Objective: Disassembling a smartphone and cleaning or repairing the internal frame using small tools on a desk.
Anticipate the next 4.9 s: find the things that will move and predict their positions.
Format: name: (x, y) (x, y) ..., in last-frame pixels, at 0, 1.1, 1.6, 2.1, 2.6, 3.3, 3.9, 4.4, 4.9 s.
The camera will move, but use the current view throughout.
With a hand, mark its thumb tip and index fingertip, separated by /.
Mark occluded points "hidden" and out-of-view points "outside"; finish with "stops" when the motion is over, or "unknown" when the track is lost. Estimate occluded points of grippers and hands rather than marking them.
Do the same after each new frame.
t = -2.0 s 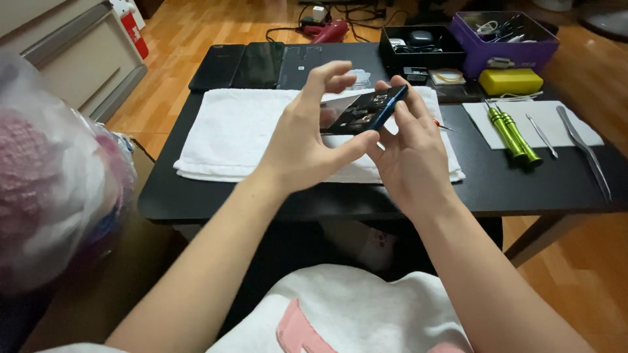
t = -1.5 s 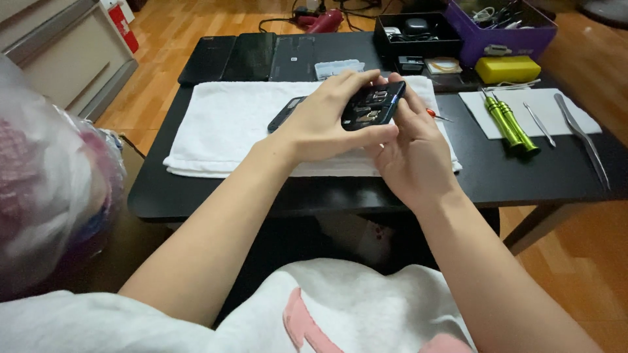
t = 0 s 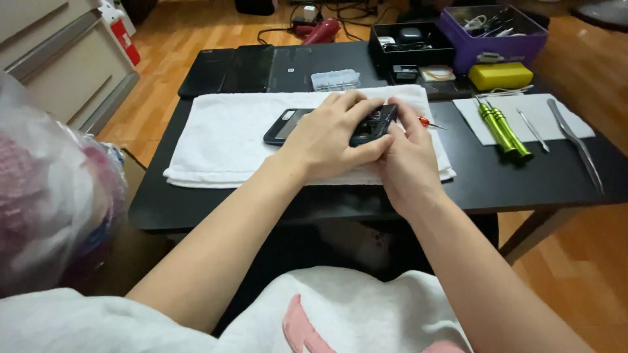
black phone inner frame with silver plate: (355, 124) (345, 131) (331, 134) (230, 80) (265, 115) (277, 144) (286, 152) stops
phone body with battery and circuit board: hidden (375, 158) (370, 157) (364, 128) (399, 118) (396, 117) (318, 108) (223, 77) (214, 103)
left hand: (390, 145)/(384, 104) (371, 161)/(353, 120) (354, 167)/(340, 107) (193, 62)/(227, 41) (228, 81)/(247, 104) (248, 116)/(252, 117) (258, 84)/(274, 86) (160, 78)/(169, 79) (156, 96)/(157, 101)
right hand: (388, 125)/(395, 97) (378, 136)/(379, 109) (384, 133)/(377, 113) (423, 118)/(420, 98) (461, 116)/(459, 96) (460, 115)/(455, 93) (381, 93)/(371, 72) (331, 128)/(334, 102) (321, 188)/(329, 127)

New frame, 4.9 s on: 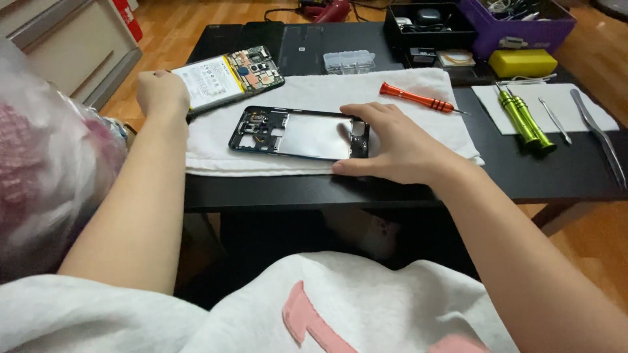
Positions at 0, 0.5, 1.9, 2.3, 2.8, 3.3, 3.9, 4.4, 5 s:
black phone inner frame with silver plate: (299, 133) (309, 135) (309, 135) (317, 137) stops
red precision screwdriver: (420, 99) (420, 99) (501, 46) (497, 55) (490, 55) (479, 57) (474, 59) (472, 60) (469, 59)
left hand: (161, 70)/(162, 75) (200, 77)/(187, 83) (219, 83)/(213, 77) (339, 174)/(330, 112) (343, 164)/(326, 109) stops
right hand: (333, 171)/(343, 109) (436, 92)/(431, 75) (482, 60)/(492, 61) (479, 73)/(495, 73) (470, 70)/(518, 57) (453, 74)/(509, 57) (452, 72)/(509, 59) (456, 71)/(508, 58) (471, 68)/(504, 57)

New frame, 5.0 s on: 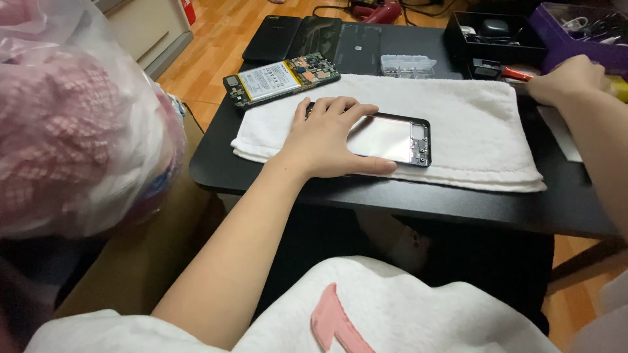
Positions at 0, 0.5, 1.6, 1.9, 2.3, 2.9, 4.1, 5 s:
black phone inner frame with silver plate: (367, 134) (367, 135) (380, 119) (376, 120) (374, 122) (400, 123) (412, 129) (422, 131)
red precision screwdriver: (532, 76) (537, 75) (507, 56) (501, 70) (498, 67) (539, 73) (510, 68) (425, 62)
left hand: (394, 170)/(379, 110) (394, 170)/(380, 111) (416, 148)/(385, 96) (414, 146)/(384, 94) (267, 60)/(296, 54) (338, 90)/(345, 89) (349, 109)/(369, 94) (353, 110)/(373, 104)
right hand: (532, 86)/(570, 78) (532, 84)/(551, 84) (474, 49)/(468, 70) (471, 64)/(461, 90) (465, 69)/(455, 96) (514, 66)/(499, 84) (464, 64)/(464, 80) (397, 70)/(406, 82)

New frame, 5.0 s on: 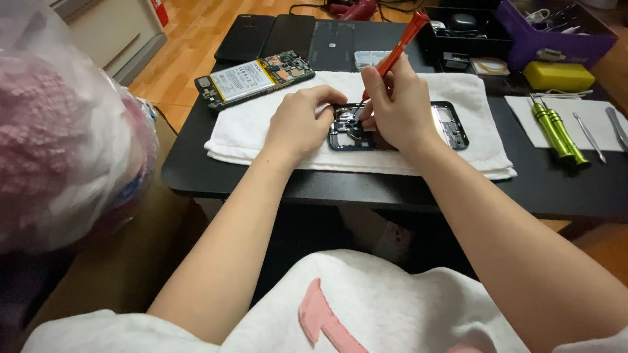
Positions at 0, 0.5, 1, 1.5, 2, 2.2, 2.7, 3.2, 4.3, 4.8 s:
red precision screwdriver: (392, 59) (381, 56) (362, 52) (357, 58) stops
left hand: (326, 109)/(347, 102) (328, 110)/(346, 106) (342, 113)/(349, 113) (340, 114)/(348, 113) (341, 111)/(353, 112) stops
right hand: (366, 68)/(376, 79) (349, 75)/(370, 84) (344, 77)/outside (340, 83)/(366, 2) (342, 80)/(360, 1) (343, 80)/(360, 4) (344, 82)/(363, 5) (352, 82)/(371, 3) (354, 83)/outside (341, 81)/(369, 1)

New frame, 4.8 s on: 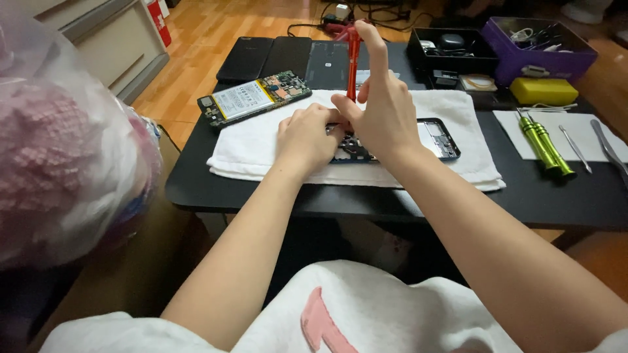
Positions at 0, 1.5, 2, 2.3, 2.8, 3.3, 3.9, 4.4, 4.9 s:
left hand: (340, 127)/(350, 132) (342, 127)/(352, 127) (339, 130)/(349, 126) (339, 127)/(351, 129) (357, 126)/(352, 123) (352, 124)/(351, 127) (353, 122)/(352, 125) (350, 124)/(353, 127) (348, 128)/(350, 131)
right hand: (337, 99)/(362, 27) (347, 100)/(358, 27) (344, 100)/(365, 32) (351, 96)/(370, 27) (350, 100)/(355, 35) (348, 93)/(355, 32) (343, 95)/(366, 20) (353, 95)/(370, 24) (350, 98)/(361, 22)

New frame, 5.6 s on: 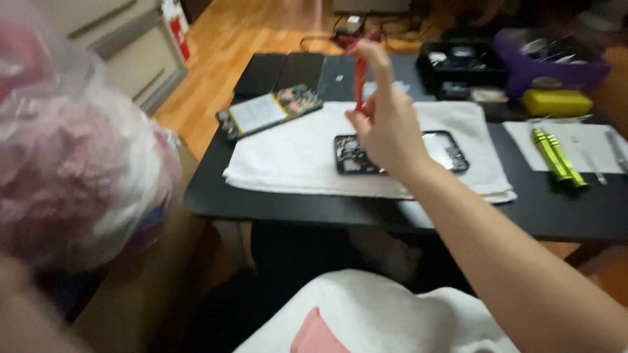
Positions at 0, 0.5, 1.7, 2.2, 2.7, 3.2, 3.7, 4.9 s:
left hand: (296, 112)/(285, 104) (226, 25)/outside (341, 139)/(357, 123) (336, 140)/(351, 145) (340, 132)/(347, 138) (342, 136)/(357, 137) (339, 139)/(353, 143) (339, 141)/(351, 145)

